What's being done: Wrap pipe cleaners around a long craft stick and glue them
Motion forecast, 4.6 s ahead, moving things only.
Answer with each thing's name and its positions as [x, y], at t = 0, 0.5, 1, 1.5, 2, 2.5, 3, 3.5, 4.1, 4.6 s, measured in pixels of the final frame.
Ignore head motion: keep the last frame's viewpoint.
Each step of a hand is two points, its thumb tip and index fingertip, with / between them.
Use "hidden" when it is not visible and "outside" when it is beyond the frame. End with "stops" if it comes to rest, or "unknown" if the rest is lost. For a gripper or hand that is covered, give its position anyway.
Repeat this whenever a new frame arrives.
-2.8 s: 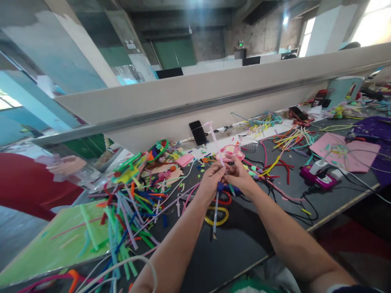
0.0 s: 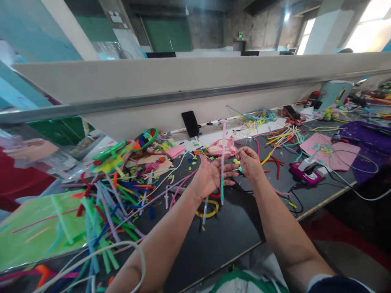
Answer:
craft stick wrapped in pink and teal pipe cleaners: [223, 163] [220, 164] [219, 164] [219, 165] [221, 163] [218, 160] [219, 160] [219, 161] [218, 162] [231, 156]
left hand: [205, 153]/[232, 156] [204, 155]/[234, 161] [205, 154]/[233, 163] [206, 154]/[233, 164] [204, 154]/[234, 160] [226, 167]/[227, 163] [228, 168]/[228, 163] [228, 168]/[228, 163] [227, 168]/[227, 163] [216, 163]/[214, 166]
right hand: [240, 152]/[240, 155] [238, 153]/[237, 156] [237, 154]/[235, 157] [235, 154]/[234, 159] [239, 151]/[237, 156] [241, 150]/[237, 150] [235, 154]/[233, 154] [234, 156]/[232, 156] [228, 159]/[221, 157] [230, 156]/[227, 156]

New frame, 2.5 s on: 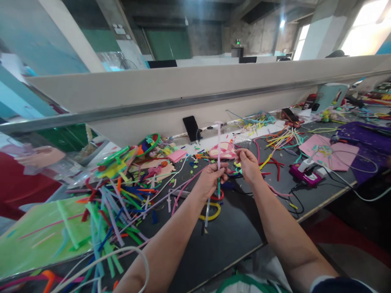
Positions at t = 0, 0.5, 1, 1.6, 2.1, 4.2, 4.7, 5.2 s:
craft stick wrapped in pink and teal pipe cleaners: [219, 163] [220, 163] [220, 163] [218, 165] [231, 159] [231, 157] [228, 159] [224, 161]
left hand: [226, 169]/[228, 166] [228, 170]/[229, 165] [228, 170]/[229, 166] [228, 170]/[227, 165] [217, 165]/[215, 169] [220, 163]/[214, 162] [230, 170]/[228, 169] [226, 168]/[223, 168]
right hand: [241, 152]/[237, 152] [235, 156]/[233, 157] [234, 158]/[233, 159] [228, 162]/[222, 160] [231, 159]/[227, 159] [230, 159]/[230, 153] [228, 162]/[228, 156] [239, 154]/[233, 153]

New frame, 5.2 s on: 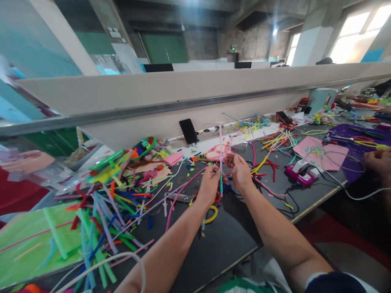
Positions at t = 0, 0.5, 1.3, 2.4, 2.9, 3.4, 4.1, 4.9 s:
left hand: [223, 170]/[220, 170] [223, 169]/[222, 171] [222, 169]/[222, 171] [221, 169]/[222, 173] [220, 168]/[221, 169] [222, 169]/[221, 170] [215, 166]/[214, 166] [217, 168]/[216, 166]
right hand: [235, 156]/[230, 155] [234, 158]/[229, 159] [231, 160]/[229, 165] [227, 162]/[224, 160] [228, 162]/[227, 163] [226, 163]/[225, 165] [219, 169]/[222, 160] [221, 167]/[223, 168]

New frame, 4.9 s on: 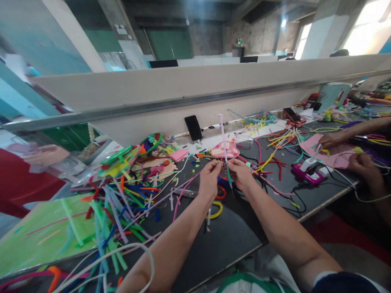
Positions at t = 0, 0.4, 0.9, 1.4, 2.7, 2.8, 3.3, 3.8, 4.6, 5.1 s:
craft stick wrapped in pink and teal pipe cleaners: [226, 155] [226, 156] [223, 157] [224, 158] [228, 157] [229, 157] [230, 157] [234, 158] [239, 158] [239, 159]
left hand: [222, 164]/[221, 163] [224, 165]/[223, 165] [220, 163]/[221, 161] [220, 163]/[218, 160] [228, 163]/[230, 164] [228, 163]/[231, 165] [229, 165]/[232, 168] [234, 168]/[235, 173] [238, 171]/[240, 176] [238, 171]/[241, 175]
right hand: [226, 163]/[229, 165] [227, 163]/[229, 166] [226, 164]/[228, 166] [225, 164]/[227, 167] [243, 153]/[240, 150] [243, 152]/[241, 150] [241, 154]/[236, 150] [245, 154]/[232, 150] [252, 152]/[233, 149] [252, 153]/[233, 151]

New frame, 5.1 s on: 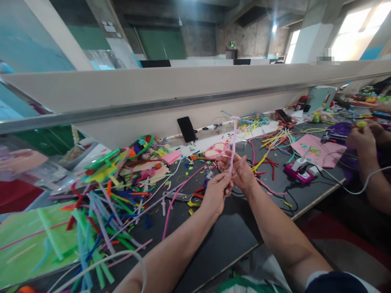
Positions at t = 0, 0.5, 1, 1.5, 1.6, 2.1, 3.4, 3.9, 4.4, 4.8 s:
craft stick wrapped in pink and teal pipe cleaners: [232, 160] [232, 160] [227, 158] [217, 160] stops
left hand: [232, 173]/[235, 177] [232, 174]/[234, 176] [227, 171]/[229, 175] [219, 168]/[221, 172] [219, 168]/[221, 172] [221, 168]/[222, 167] [207, 160]/[206, 160] stops
right hand: [245, 154]/[226, 152] [244, 154]/[227, 152] [241, 153]/[225, 151] [231, 156]/[224, 153] [230, 157]/[224, 152] [225, 160]/[219, 156] [220, 165]/[217, 163] [221, 163]/[220, 153] stops

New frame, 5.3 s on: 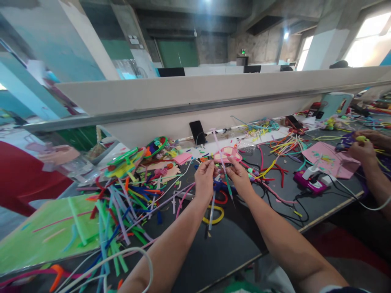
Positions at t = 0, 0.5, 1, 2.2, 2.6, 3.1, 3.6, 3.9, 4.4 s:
craft stick wrapped in pink and teal pipe cleaners: [223, 164] [223, 164] [224, 162] [219, 160] [225, 155] [219, 160] [200, 169] [212, 171] [215, 174]
left hand: [214, 162]/[216, 162] [225, 166]/[225, 166] [227, 167]/[226, 167] [219, 162]/[220, 162] [209, 156]/[208, 154] [213, 175]/[213, 168] [206, 179]/[210, 180] [215, 183]/[217, 184] [218, 184]/[219, 188]
right hand: [226, 170]/[227, 157] [226, 170]/[230, 154] [240, 161]/[237, 157] [222, 175]/[221, 174] [227, 170]/[225, 169] [221, 177]/[220, 176] [217, 180]/[214, 182] [229, 168]/[226, 167] [229, 168]/[227, 170]

